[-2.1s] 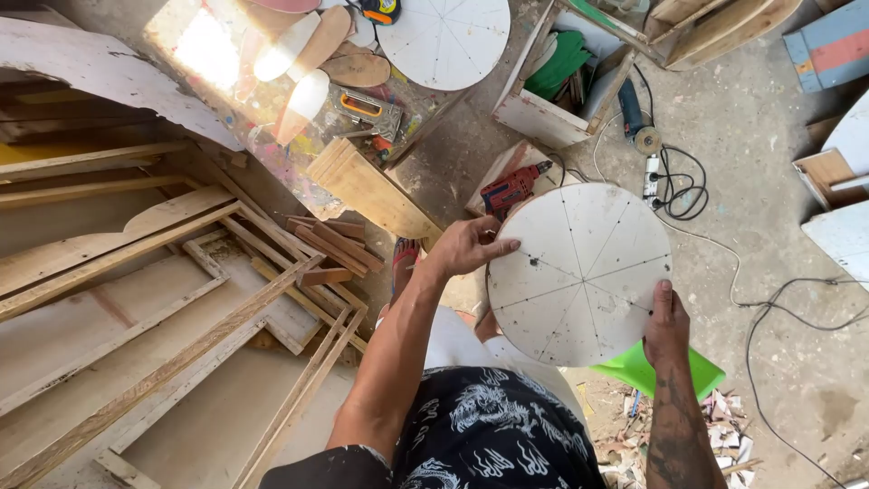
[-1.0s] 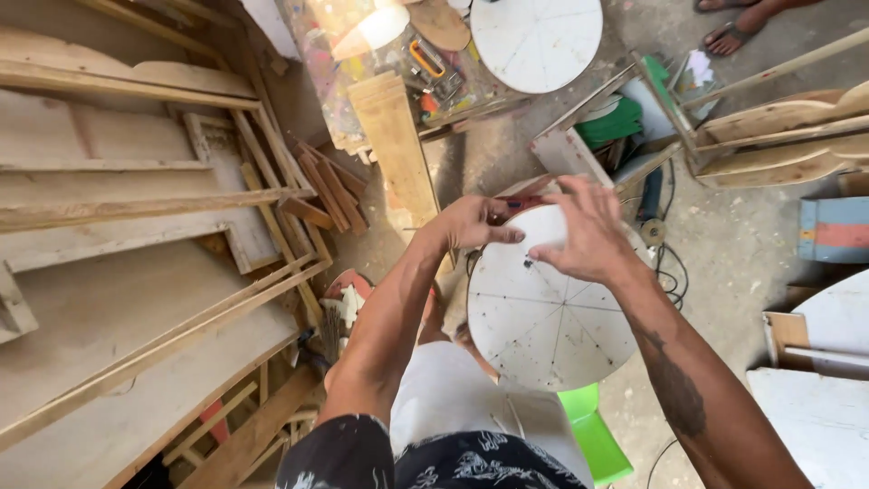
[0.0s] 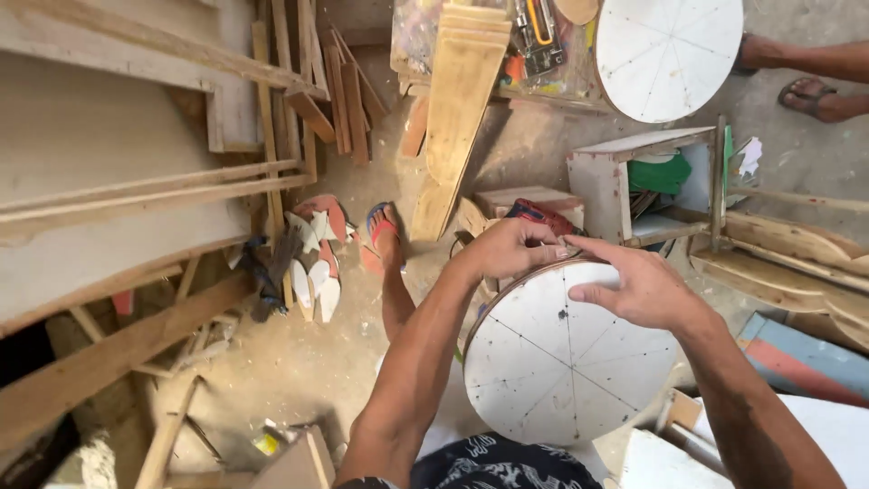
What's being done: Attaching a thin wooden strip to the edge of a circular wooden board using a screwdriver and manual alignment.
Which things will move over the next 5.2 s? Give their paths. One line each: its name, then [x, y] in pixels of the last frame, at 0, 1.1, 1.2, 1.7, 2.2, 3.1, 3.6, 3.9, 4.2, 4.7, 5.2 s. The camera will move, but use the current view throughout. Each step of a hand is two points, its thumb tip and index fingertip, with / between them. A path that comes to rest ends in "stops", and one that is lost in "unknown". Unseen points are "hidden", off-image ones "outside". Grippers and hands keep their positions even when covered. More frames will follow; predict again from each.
round white wooden board with radial lines: [570, 356] [552, 343] [552, 340] [544, 346] [542, 343] [543, 339] [557, 360] [562, 360] [563, 359] [561, 354] [553, 342]
left hand: [566, 253]/[563, 255] [542, 249]/[551, 261] [545, 267]/[557, 266] [536, 250]/[540, 265] [536, 249]/[541, 262] [537, 237]/[539, 256] [543, 249]/[550, 258] [546, 249]/[553, 252] [544, 247]/[550, 254] [538, 247]/[549, 248] [532, 249]/[543, 250]
right hand: [570, 289]/[568, 237] [563, 300]/[548, 256] [564, 293]/[552, 255] [562, 307]/[549, 263] [556, 303]/[542, 261] [556, 296]/[539, 255] [553, 296]/[539, 256] [553, 294]/[541, 254] [555, 293]/[543, 254] [557, 290]/[540, 253] [554, 293]/[534, 254]

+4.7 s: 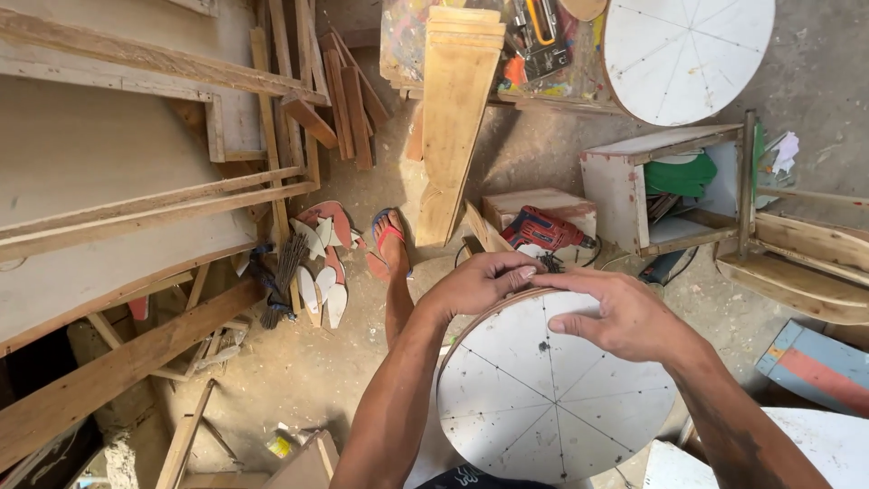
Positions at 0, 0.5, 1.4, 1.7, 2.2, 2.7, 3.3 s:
round white wooden board with radial lines: [555, 390] [547, 378] [548, 378] [543, 376] [558, 398] stops
thin shaped wooden strip: [486, 234] [486, 234] [501, 255] [502, 263] [508, 270] [513, 270] [519, 269]
green-handled screwdriver: hidden hidden hidden [402, 292] [390, 353] hidden hidden
left hand: [532, 270]/[545, 269] [524, 273]/[538, 272] [452, 245]/[454, 233] [482, 248]/[482, 240] [513, 334]/[499, 297] [524, 316]/[526, 285] [446, 267]/[431, 256]

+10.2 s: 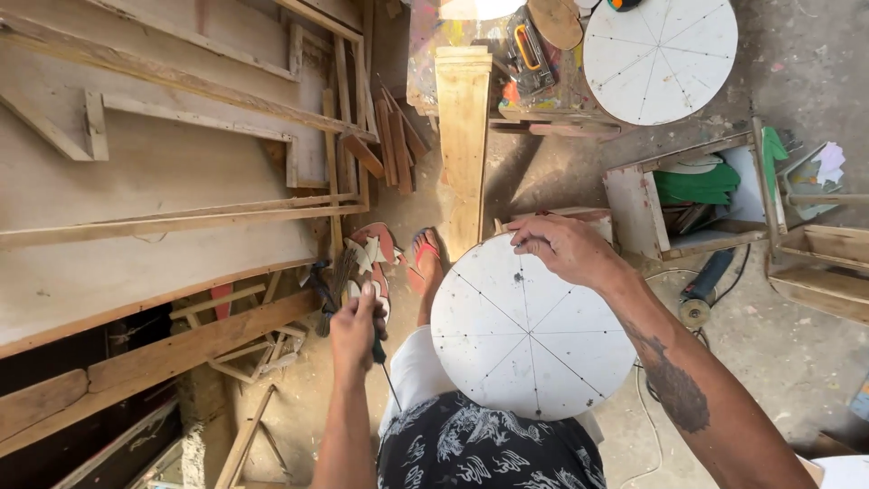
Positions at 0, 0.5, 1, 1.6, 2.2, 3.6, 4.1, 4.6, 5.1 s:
green-handled screwdriver: [379, 355] [399, 289] [470, 261] [524, 256] [522, 255] hidden hidden hidden hidden
left hand: [368, 287]/[381, 307] [404, 265]/[379, 259] [512, 252]/[473, 240] [541, 250]/[513, 242] [537, 258]/[515, 237] [524, 276]/[542, 262] [533, 270]/[539, 254] [559, 284]/[533, 246] [525, 256]/[521, 251]
right hand: [518, 241]/[515, 242] [523, 238]/[513, 239] [515, 239]/[515, 243] [531, 239]/[517, 237] [532, 245]/[514, 248] [552, 242]/[543, 245] [544, 244]/[547, 249] [548, 245]/[550, 250] [535, 248]/[541, 249]

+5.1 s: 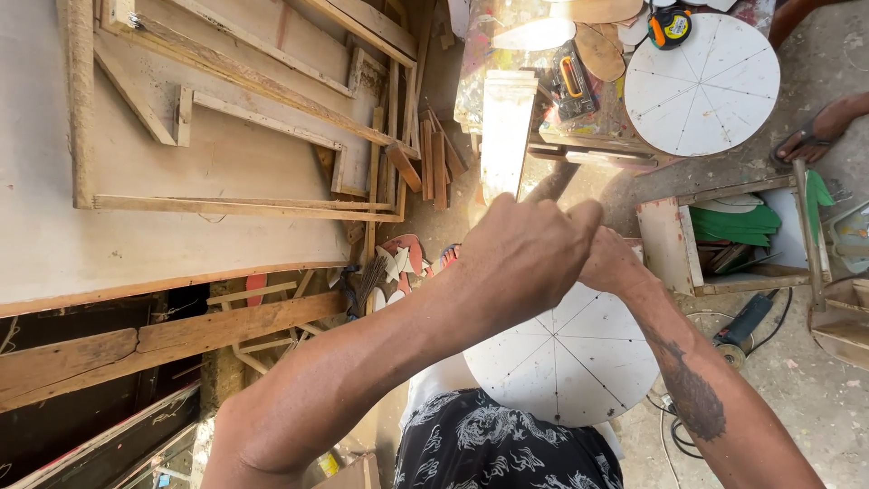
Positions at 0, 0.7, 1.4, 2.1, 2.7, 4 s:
round white wooden board with radial lines: [558, 336] [554, 335] [557, 339] [563, 343] [566, 332] [538, 306]
green-handled screwdriver: hidden hidden hidden hidden [421, 141] [531, 245]
left hand: [567, 240]/[563, 237] [586, 254]/[582, 240] [596, 246]/[589, 229] [593, 272]/[613, 272] [405, 126]/[389, 99] [540, 258]/[560, 251]
right hand: [569, 259]/[574, 261] [585, 282]/[591, 284] [583, 277]/[590, 278] [585, 268]/[594, 268] [554, 250]/[552, 239] [547, 267]/[553, 243]

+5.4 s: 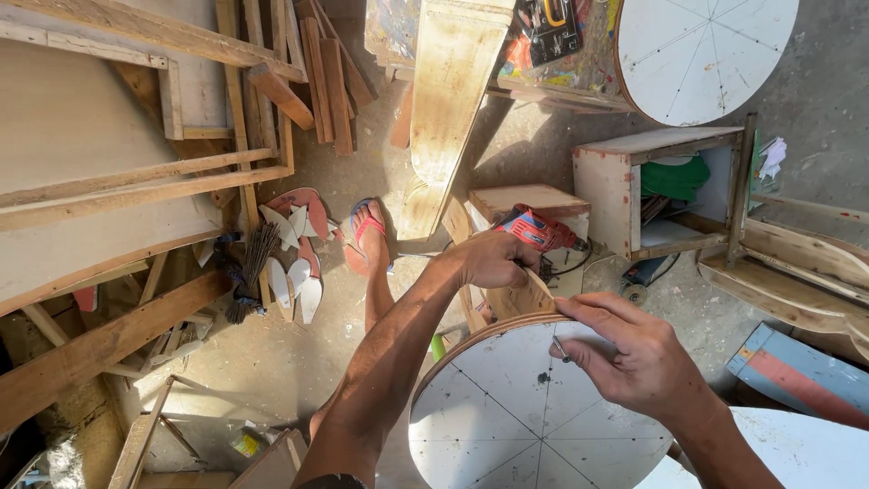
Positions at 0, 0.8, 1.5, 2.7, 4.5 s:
round white wooden board with radial lines: [540, 421] [540, 419] [548, 412] [551, 410] [543, 400]
green-handled screwdriver: [434, 255] [434, 258] [439, 261] [443, 276] [434, 272]
right hand: [561, 350]/[560, 303] [559, 350]/[558, 300] [568, 349]/[559, 304] [570, 351]/[561, 304] [555, 349]/[542, 305]

